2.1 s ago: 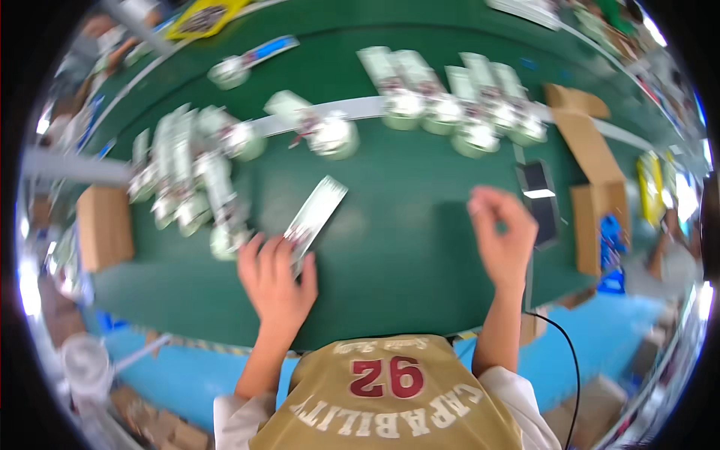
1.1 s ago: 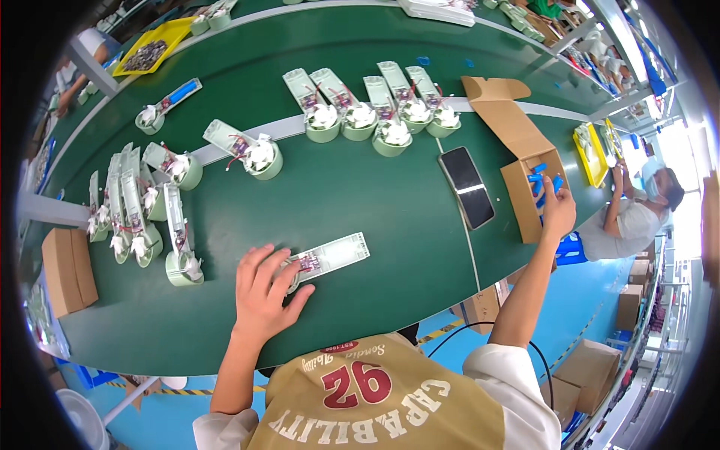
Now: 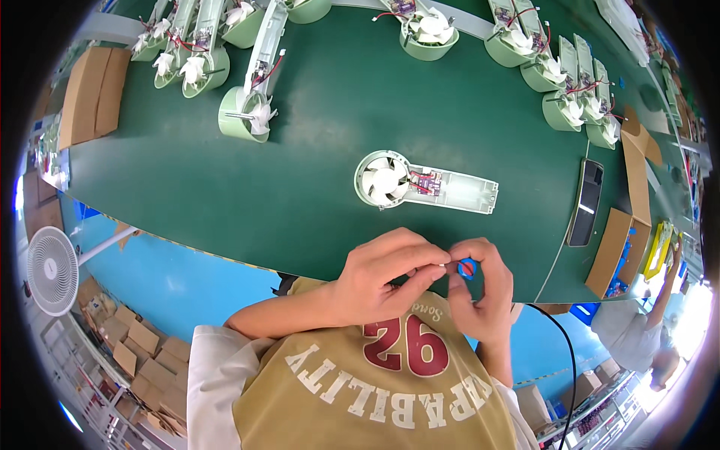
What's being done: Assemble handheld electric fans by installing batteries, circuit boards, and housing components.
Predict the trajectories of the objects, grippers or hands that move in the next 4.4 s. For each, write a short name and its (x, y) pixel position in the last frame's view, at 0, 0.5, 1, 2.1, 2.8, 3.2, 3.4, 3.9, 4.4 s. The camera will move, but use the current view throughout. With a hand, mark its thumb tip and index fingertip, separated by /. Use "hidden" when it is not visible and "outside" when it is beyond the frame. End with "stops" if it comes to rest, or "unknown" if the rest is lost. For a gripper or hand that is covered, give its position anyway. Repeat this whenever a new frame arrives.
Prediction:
pale green handheld fan with open handle: (419, 183) (419, 183) (419, 183) (443, 196) (449, 196) (450, 196) (449, 198) (450, 201) (445, 198)
blue cylindrical battery: (467, 269) (486, 284) (517, 246) (492, 208) (480, 221) (471, 228) (469, 227) (464, 227) (465, 222)
left hand: (434, 269)/(443, 257) (432, 272)/(443, 263) (432, 211)/(421, 158) (430, 215)/(442, 181) (431, 214)/(444, 181) (437, 214)/(431, 187) (436, 217)/(435, 186) (432, 222)/(446, 187) (433, 225)/(447, 184)
right hand: (449, 276)/(455, 255) (449, 271)/(460, 261) (488, 234)/(496, 232) (471, 199)/(474, 193) (470, 204)/(466, 194) (470, 224)/(462, 193) (470, 228)/(459, 192) (461, 234)/(468, 206) (465, 232)/(467, 208)

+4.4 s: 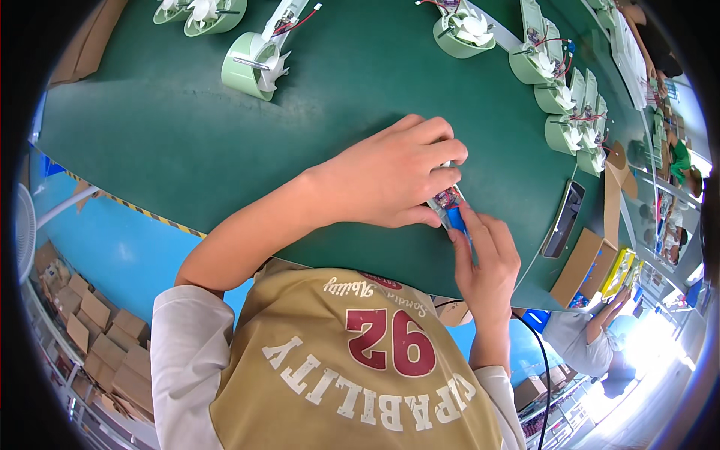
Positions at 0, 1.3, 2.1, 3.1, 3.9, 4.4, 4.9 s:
pale green handheld fan with open handle: (444, 193) (442, 194) (443, 196) (445, 199) (442, 201) (450, 220) (444, 223)
blue cylindrical battery: (457, 220) (440, 243) (443, 239) (449, 234) (444, 247) (443, 261) (432, 263)
left hand: (427, 219)/(450, 181) (397, 210)/(418, 200) (402, 213)/(435, 203) (406, 218)/(437, 203) (430, 206)/(426, 136) (436, 238)/(449, 165) (427, 234)/(443, 155)
right hand: (455, 230)/(462, 207) (445, 218)/(445, 212) (439, 260)/(454, 237) (450, 250)/(457, 233) (436, 216)/(451, 192) (432, 246)/(462, 212) (426, 246)/(439, 218)

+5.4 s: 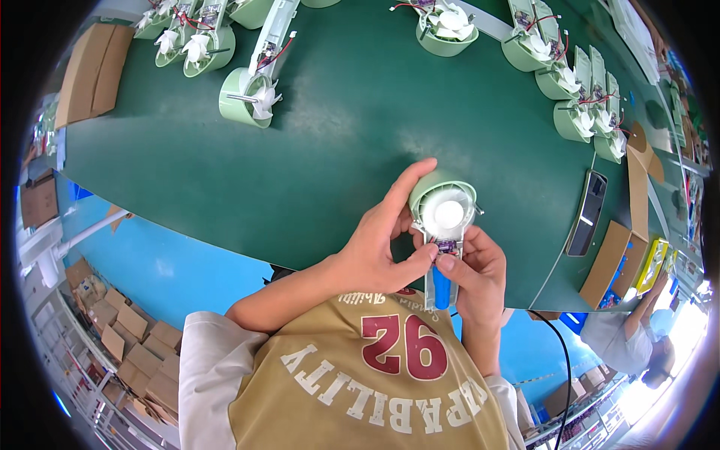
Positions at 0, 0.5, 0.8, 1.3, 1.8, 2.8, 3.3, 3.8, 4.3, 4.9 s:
pale green handheld fan with open handle: (443, 235) (432, 225) (431, 224) (434, 224) (431, 222) (433, 231) (433, 229) (433, 240) stops
left hand: (428, 251)/(429, 160) (424, 234)/(406, 141) (418, 233)/(401, 142) (421, 235)/(400, 144) (421, 233)/(396, 139) (421, 243)/(406, 152) unknown
right hand: (439, 257)/(445, 227) (448, 264)/(432, 235) (439, 264)/(423, 247) (449, 256)/(427, 233) (443, 256)/(426, 233) (443, 266)/(427, 245) (441, 270)/(435, 234) (444, 275)/(430, 241) stops

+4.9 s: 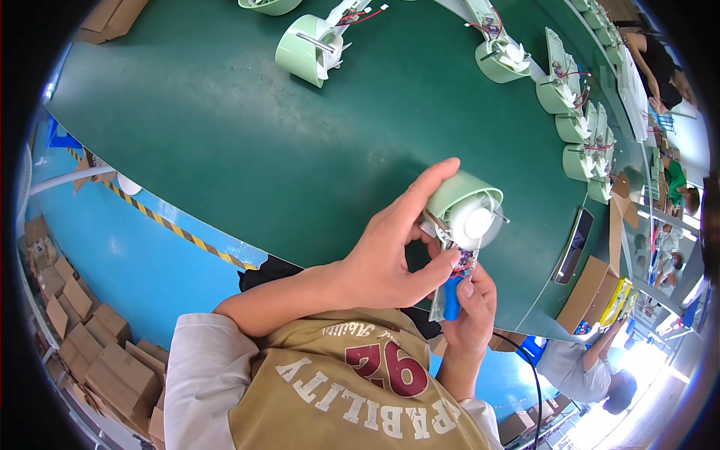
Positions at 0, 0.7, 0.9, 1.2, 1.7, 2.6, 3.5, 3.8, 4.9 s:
pale green handheld fan with open handle: (462, 246) (458, 247) (456, 249) (459, 251) (459, 251) outside outside stops
blue cylindrical battery: (452, 298) (442, 298) (439, 301) (442, 303) (444, 308) (514, 3) outside stops
left hand: (448, 257)/(449, 162) (446, 253)/(451, 167) (445, 253)/(454, 171) (442, 265)/(458, 176) (445, 267)/(455, 176) outside (450, 185)/(463, 163) (433, 187)/(440, 170) (400, 290)/(396, 280)
right hand: (466, 283)/(448, 254) (443, 272)/(463, 237) (445, 273)/(459, 240) (447, 272)/(461, 239) (446, 282)/(461, 242) (440, 248)/(450, 240) (441, 227)/(445, 221) (445, 229)/(450, 218) (467, 217)/(471, 206)

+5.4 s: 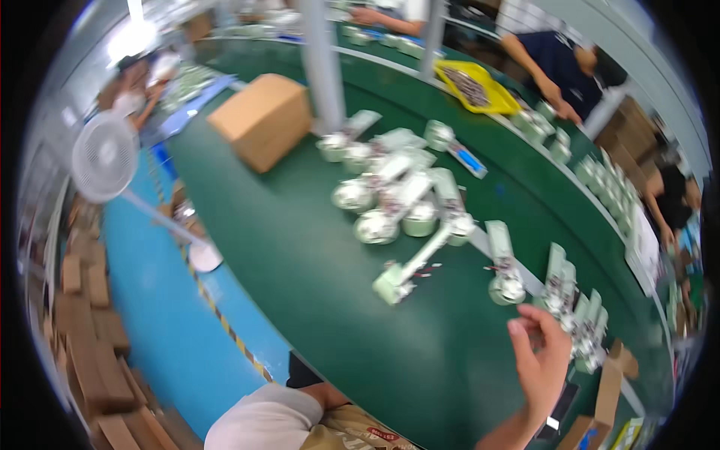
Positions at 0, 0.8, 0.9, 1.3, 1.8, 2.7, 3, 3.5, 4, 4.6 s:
pale green handheld fan with open handle: (503, 268) (503, 268) (503, 268) (493, 293) (467, 374) (460, 381) (459, 382) (459, 382) (457, 389) (453, 385)
left hand: (416, 376)/(420, 369) (394, 435)/(397, 423) (387, 447)/(392, 435) (466, 334)/(469, 295) (442, 379)/(472, 343) (438, 390)/(476, 353) (435, 391)/(475, 353) (434, 387)/(472, 354) (443, 397)/(468, 379) (440, 410)/(446, 404)
right hand: (511, 324)/(518, 312) (465, 357)/(478, 358) (475, 330)/(502, 318) (462, 326)/(492, 301) (477, 390)/(487, 375) (462, 399)/(472, 381) (459, 386)/(466, 380) (460, 398)/(467, 397) (462, 405)/(466, 400) (455, 413)/(461, 405)

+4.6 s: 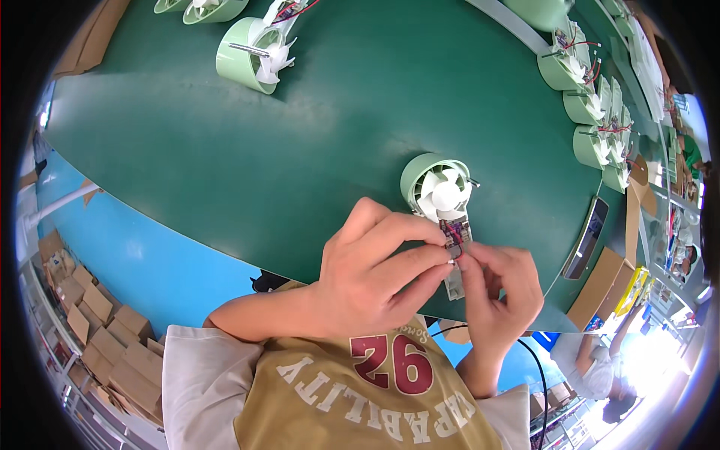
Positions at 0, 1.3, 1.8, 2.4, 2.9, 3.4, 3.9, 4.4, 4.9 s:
left hand: (435, 264)/(443, 258) (431, 263)/(451, 248) (433, 262)/(452, 249) (443, 274)/(450, 251) (432, 269)/(449, 247) (430, 277)/(432, 262) (435, 280)/(430, 264) (435, 301)/(438, 283) (439, 293)/(439, 269)
right hand: (460, 264)/(469, 253) (477, 240)/(483, 234) (477, 238)/(483, 233) (477, 241)/(479, 235) (477, 252)/(471, 235) (442, 270)/(443, 260) (446, 271)/(442, 264) (454, 267)/(456, 262) (461, 249)/(470, 245)

